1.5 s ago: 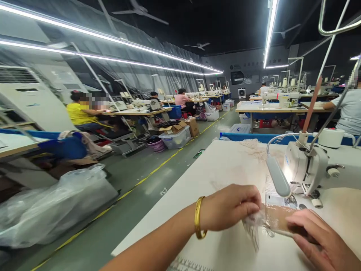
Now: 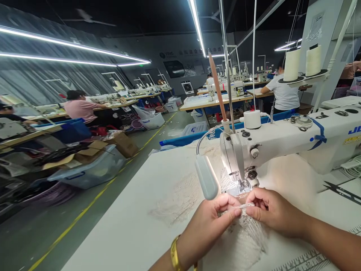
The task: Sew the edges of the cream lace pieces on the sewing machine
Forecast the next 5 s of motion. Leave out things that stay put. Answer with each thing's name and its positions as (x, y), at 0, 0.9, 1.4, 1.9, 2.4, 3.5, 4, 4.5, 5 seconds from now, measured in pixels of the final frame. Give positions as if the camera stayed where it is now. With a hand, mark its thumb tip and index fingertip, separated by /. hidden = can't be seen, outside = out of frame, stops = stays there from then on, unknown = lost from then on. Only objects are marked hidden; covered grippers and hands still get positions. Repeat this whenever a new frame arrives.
cream lace piece: (246, 236) (247, 235) (243, 243) (226, 224) (227, 221) (237, 212) (239, 208) (238, 206) (240, 199)
left hand: (243, 209)/(239, 218) (245, 205)/(239, 217) (239, 217)/(234, 232) (245, 202)/(234, 200) (232, 181)/(229, 184) (243, 204)/(240, 199) (243, 205)/(240, 194) (241, 201)/(240, 194) (236, 205)/(240, 214)
right hand: (243, 212)/(251, 213) (246, 209)/(248, 208) (249, 219)/(256, 225) (251, 214)/(257, 219) (264, 218)/(254, 226) (258, 210)/(245, 217) (256, 209)/(249, 216) (255, 209)/(251, 219) (254, 208)/(242, 205)

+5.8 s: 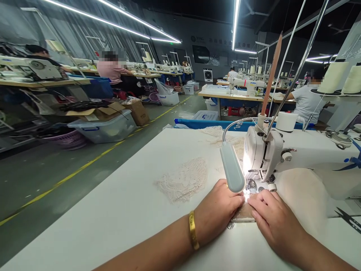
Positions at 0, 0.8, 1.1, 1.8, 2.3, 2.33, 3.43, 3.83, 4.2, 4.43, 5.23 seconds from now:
cream lace piece: (246, 194) (244, 186) (244, 183) (243, 179) (244, 171) (245, 171) (219, 159) (219, 159) hidden hidden hidden
cream lace piece: hidden hidden hidden hidden hidden hidden (186, 184) (190, 204) (243, 249) (243, 247) (246, 244)
left hand: (240, 200)/(244, 208) (242, 197)/(244, 205) (242, 197)/(245, 203) (243, 194)/(246, 200) (241, 190)/(243, 197) (241, 189)/(244, 195) (169, 174)/(168, 177) (195, 183)/(194, 189) (226, 223)/(225, 233) (229, 232)/(227, 232) (248, 209)/(240, 223)
right hand: (260, 209)/(249, 210) (258, 205)/(246, 195) (258, 206)/(247, 205) (258, 204)/(248, 199) (259, 203)/(255, 186) (259, 203)/(254, 186) unknown

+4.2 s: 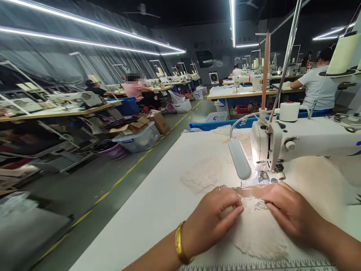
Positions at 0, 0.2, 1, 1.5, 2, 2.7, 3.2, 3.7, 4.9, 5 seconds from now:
cream lace piece: (258, 228) (259, 227) (260, 224) (262, 221) (263, 220) (257, 241) (250, 206) (247, 204) (254, 199) (254, 199)
left hand: (241, 207)/(241, 215) (245, 215)/(243, 215) (259, 195)/(253, 207) (262, 195)/(257, 203) (262, 195)/(257, 204) (257, 212)/(251, 226) (259, 193)/(251, 190) (250, 172)/(251, 175) (259, 192)/(258, 187) (258, 191)/(258, 184)
right hand: (270, 203)/(261, 206) (268, 209)/(265, 217) (265, 214)/(265, 208) (264, 204)/(268, 202) (265, 196)/(270, 199) (266, 228)/(274, 229) (270, 204)/(276, 210) (277, 207)/(267, 213) (276, 204)/(258, 201) (275, 203)/(260, 202)

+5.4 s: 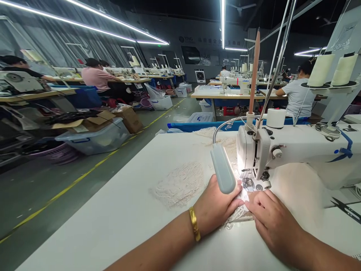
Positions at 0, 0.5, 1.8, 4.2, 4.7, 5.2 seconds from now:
cream lace piece: (240, 209) (239, 206) (243, 195) (219, 157) (219, 157) hidden
cream lace piece: hidden hidden hidden (184, 191) (181, 190) outside
left hand: (242, 201)/(242, 191) (241, 199)/(242, 193) (239, 198)/(243, 208) (173, 194)/(174, 189) (169, 188)/(167, 191) (233, 247)/(226, 252)
right hand: (260, 212)/(245, 214) (260, 212)/(249, 217) (258, 206)/(255, 218) (256, 211)/(250, 203) unknown

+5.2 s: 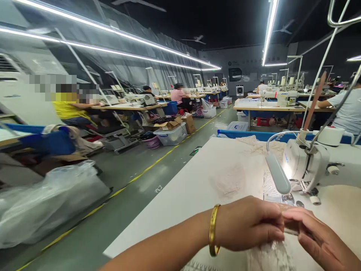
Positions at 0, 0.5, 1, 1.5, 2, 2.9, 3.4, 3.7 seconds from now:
cream lace piece: (270, 254) (290, 247) (291, 244) (272, 239) (271, 225) (267, 217) (272, 218) (271, 219)
left hand: (282, 237)/(276, 239) (294, 221)/(285, 220) (291, 212)/(280, 219) (283, 215)/(272, 217) (283, 210)/(274, 203) unknown
right hand: (295, 236)/(283, 219) (289, 219)/(291, 224) (293, 216)/(297, 222) (287, 239)/(299, 257) (299, 226)/(292, 228) (309, 236)/(293, 234) (307, 236)/(295, 238) (306, 235)/(295, 237)

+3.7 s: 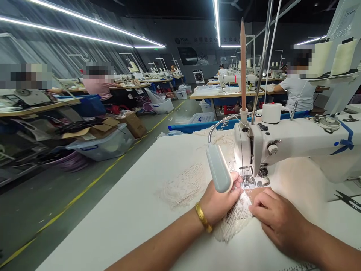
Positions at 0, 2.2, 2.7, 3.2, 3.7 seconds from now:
cream lace piece: (234, 214) (244, 194) (244, 191) (242, 184) (241, 178)
left hand: (238, 189)/(239, 189) (240, 199)/(242, 210) (241, 198)/(243, 206) (242, 195)/(247, 199) (239, 191)/(246, 195)
right hand: (266, 216)/(256, 224) (259, 204)/(250, 206) (261, 202)/(251, 206) (260, 199)/(252, 204) (261, 194)/(251, 192)

